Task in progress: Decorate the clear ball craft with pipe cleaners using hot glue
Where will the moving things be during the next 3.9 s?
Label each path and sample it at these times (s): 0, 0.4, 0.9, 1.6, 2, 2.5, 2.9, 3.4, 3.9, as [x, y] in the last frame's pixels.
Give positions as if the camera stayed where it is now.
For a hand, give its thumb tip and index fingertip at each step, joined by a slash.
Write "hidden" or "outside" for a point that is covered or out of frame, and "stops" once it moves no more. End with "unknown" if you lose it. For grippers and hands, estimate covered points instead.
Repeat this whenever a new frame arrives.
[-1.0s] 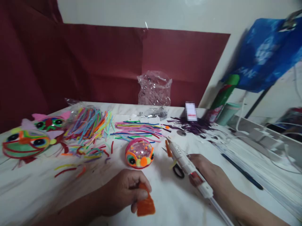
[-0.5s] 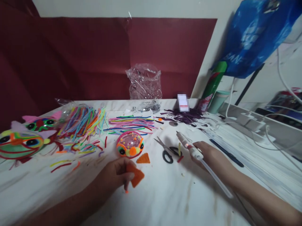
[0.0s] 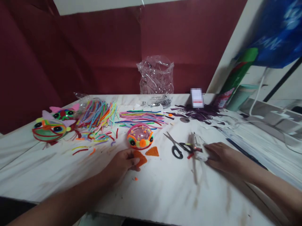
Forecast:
white hot glue gun: [198, 149] [202, 156] stops
orange pipe cleaner triangle: [153, 152] [153, 152] [151, 153] [150, 160] [153, 158] [152, 160] stops
left hand: [142, 160]/[141, 158] [143, 169]/[141, 162] unknown
right hand: [210, 158]/[206, 154] [173, 164]/[166, 161] [150, 156]/[148, 154] [150, 158]/[150, 166] [150, 157]/[155, 166] [149, 159]/[158, 170] [149, 162]/[157, 170] [150, 163]/[154, 169] [150, 163]/[153, 167]

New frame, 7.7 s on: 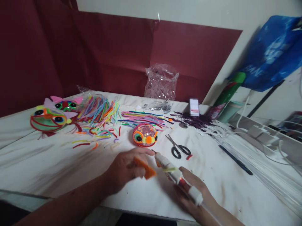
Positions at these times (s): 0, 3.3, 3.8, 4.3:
orange pipe cleaner triangle: [145, 168] [142, 152] stops
left hand: [148, 169]/[148, 172] [142, 150]/[135, 156] stops

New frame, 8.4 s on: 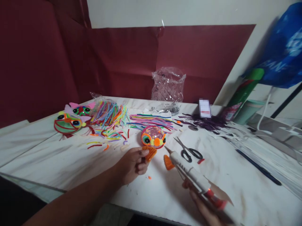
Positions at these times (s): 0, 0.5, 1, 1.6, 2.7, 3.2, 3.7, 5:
white hot glue gun: [196, 178] [211, 155] [216, 158] stops
orange pipe cleaner triangle: [150, 153] [137, 124] [147, 123] [144, 124] [145, 125] stops
left hand: [150, 152]/[146, 157] [139, 125]/[136, 128] [151, 122]/[148, 126] [147, 125]/[146, 126] [147, 126]/[146, 129] [147, 126]/[146, 128] [147, 126]/[146, 128] [151, 144]/[151, 127]
right hand: [191, 186]/[187, 184] [220, 157]/[217, 160] [177, 151]/[171, 140] [160, 147]/[156, 134] [159, 149]/[156, 134] [160, 151]/[156, 135] [159, 151]/[156, 135] [160, 146]/[159, 132]

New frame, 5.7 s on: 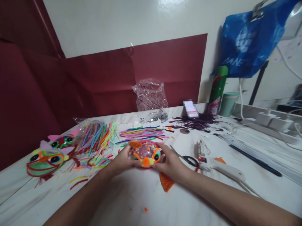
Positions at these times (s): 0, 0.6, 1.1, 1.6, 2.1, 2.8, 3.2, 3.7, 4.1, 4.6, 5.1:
orange pipe cleaner triangle: [135, 145] [136, 144] [134, 145] [133, 144] [134, 144] [135, 142] [137, 139] stops
orange pipe cleaner triangle: [166, 183] [166, 183] [166, 183] [166, 183] [166, 183] [166, 183] [166, 183] [166, 183] [166, 183] [167, 184] [175, 176]
left hand: [145, 163]/[141, 143] [137, 146]/[136, 149] [139, 148]/[138, 148] [139, 145]/[136, 146] [140, 147]/[138, 148] [131, 141]/[135, 140] [145, 161]/[141, 142] [147, 164]/[143, 145] [144, 160]/[141, 144] [143, 162]/[142, 143] [152, 165]/[153, 160]
right hand: [152, 163]/[154, 144] [153, 165]/[153, 145] [152, 168]/[151, 148] [152, 169]/[150, 149] [151, 170]/[150, 150] [153, 165]/[152, 148] [154, 161]/[154, 148] [155, 161]/[153, 151] [165, 157]/[162, 162] [173, 188]/[167, 186] [178, 169]/[169, 161]

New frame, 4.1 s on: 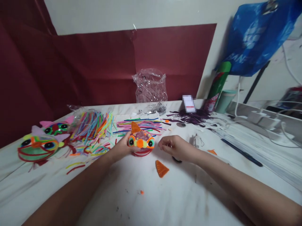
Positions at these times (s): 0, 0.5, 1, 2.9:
white hot glue gun: [200, 147] [200, 147] [200, 147] [222, 183]
orange pipe cleaner triangle: [161, 169] [164, 170] [172, 162] [171, 164]
left hand: [141, 150]/[139, 134] [140, 151]/[139, 134] [151, 153]/[152, 149] [171, 160]/[167, 165]
right hand: [162, 148]/[159, 152] [168, 175]/[162, 173] [174, 158]/[166, 151] [222, 198]/[210, 186]

